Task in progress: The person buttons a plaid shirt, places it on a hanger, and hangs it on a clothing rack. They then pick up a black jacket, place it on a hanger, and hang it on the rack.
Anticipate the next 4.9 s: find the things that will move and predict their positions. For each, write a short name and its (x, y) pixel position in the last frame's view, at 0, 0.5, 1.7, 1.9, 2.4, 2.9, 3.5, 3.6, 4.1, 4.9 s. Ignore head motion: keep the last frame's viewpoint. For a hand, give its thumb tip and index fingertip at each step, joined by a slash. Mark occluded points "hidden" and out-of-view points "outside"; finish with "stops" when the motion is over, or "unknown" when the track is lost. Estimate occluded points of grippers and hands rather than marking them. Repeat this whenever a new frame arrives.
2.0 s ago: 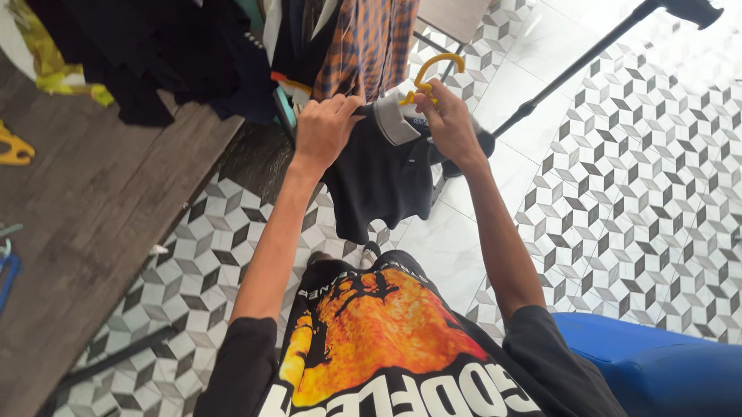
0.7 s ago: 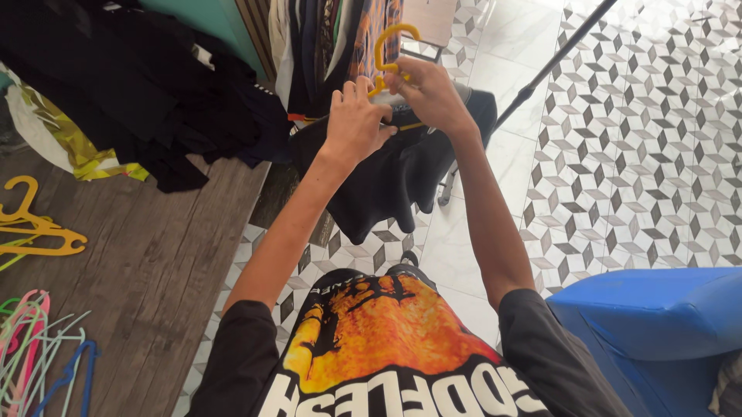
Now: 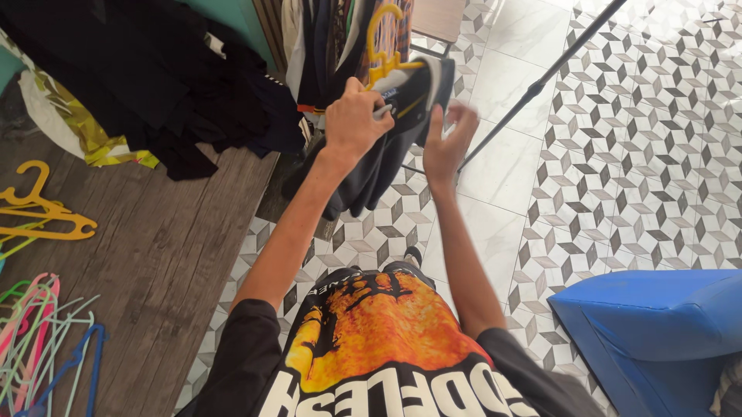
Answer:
black polo shirt with grey collar: (383, 148) (381, 149) (385, 158) (387, 160) (388, 159) (386, 160) (381, 168) (381, 172) (393, 176) (425, 167)
yellow plastic hanger: (386, 64) (372, 72) (371, 96) (369, 98) (369, 102) (367, 99) (379, 99) (380, 102) (413, 126) (454, 108)
left hand: (389, 116)/(379, 110) (385, 116)/(376, 108) (394, 128)/(385, 130) (391, 124)/(385, 133) (393, 127)/(388, 139) (392, 125)/(386, 136) (400, 134)/(389, 139) (396, 132)/(387, 140) (398, 150)/(403, 142) (389, 128)/(394, 106)
right hand: (432, 108)/(445, 106) (408, 110)/(413, 108) (397, 136)/(402, 128) (395, 139)/(399, 128) (392, 146)/(397, 142) (395, 144)/(400, 137) (401, 141)/(396, 140) (401, 140)/(401, 141) (412, 125)/(404, 117) (453, 84)/(446, 80)

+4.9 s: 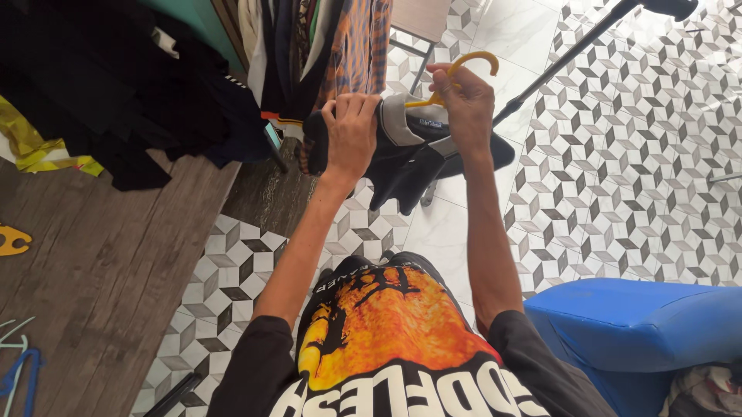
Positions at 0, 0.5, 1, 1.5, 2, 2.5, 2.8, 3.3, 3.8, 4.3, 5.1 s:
black polo shirt with grey collar: (408, 156) (416, 117) (437, 131) (453, 145) (438, 143) (442, 138) (429, 144) (415, 152) (397, 133) (360, 120) (343, 61)
yellow plastic hanger: (438, 97) (468, 61) (475, 72) (476, 82) (452, 70) (438, 56) (455, 75) (434, 81) (424, 35) (406, 7) outside
left hand: (373, 116)/(378, 94) (441, 132)/(451, 122) (449, 161)/(455, 141) (438, 98)/(427, 84) (421, 83)/(403, 74) (409, 79)/(392, 70) (424, 92)/(409, 86) (394, 136)/(385, 112) (358, 172)/(347, 156) (324, 181)/(309, 182) (308, 145)/(303, 147)
right hand: (438, 72)/(431, 69) (472, 38)/(462, 37) (482, 41)/(475, 42) (480, 74)/(477, 53) (512, 117)/(519, 107) (547, 90)/(545, 96) (486, 101)/(473, 103) (419, 94)/(410, 89) (413, 52)/(403, 46) (392, 19)/(379, 17) outside

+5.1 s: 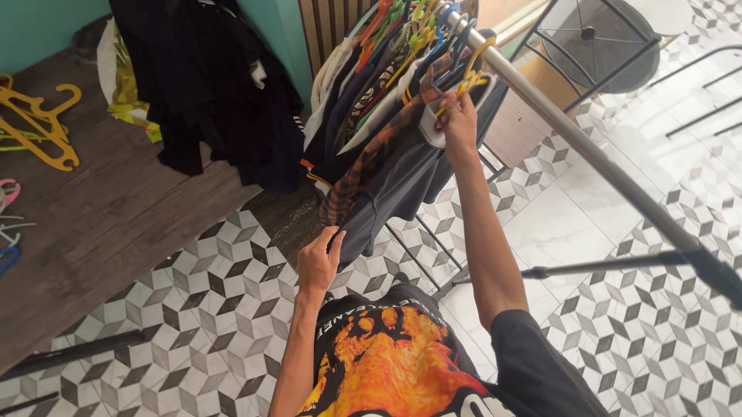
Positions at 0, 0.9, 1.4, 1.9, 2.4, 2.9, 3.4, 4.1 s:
black polo shirt with grey collar: (406, 174) (425, 176) (423, 171) (425, 196) (400, 187) (403, 182) (411, 190) (393, 208)
yellow plastic hanger: (467, 81) (482, 87) (455, 131) stops
left hand: (342, 233)/(337, 230) (348, 253)/(341, 252) (341, 268)/(334, 263) (316, 258)/(311, 253) (288, 189)/(285, 187) (310, 167)/(308, 157) (327, 160)/(322, 148) (477, 196)/(485, 187)
right hand: (451, 92)/(443, 95) (453, 97)/(446, 102) (433, 172)/(434, 173) (381, 262)/(382, 258) (402, 266)/(402, 264) (411, 255)/(411, 253) (417, 235)/(417, 233) (489, 153)/(502, 131)

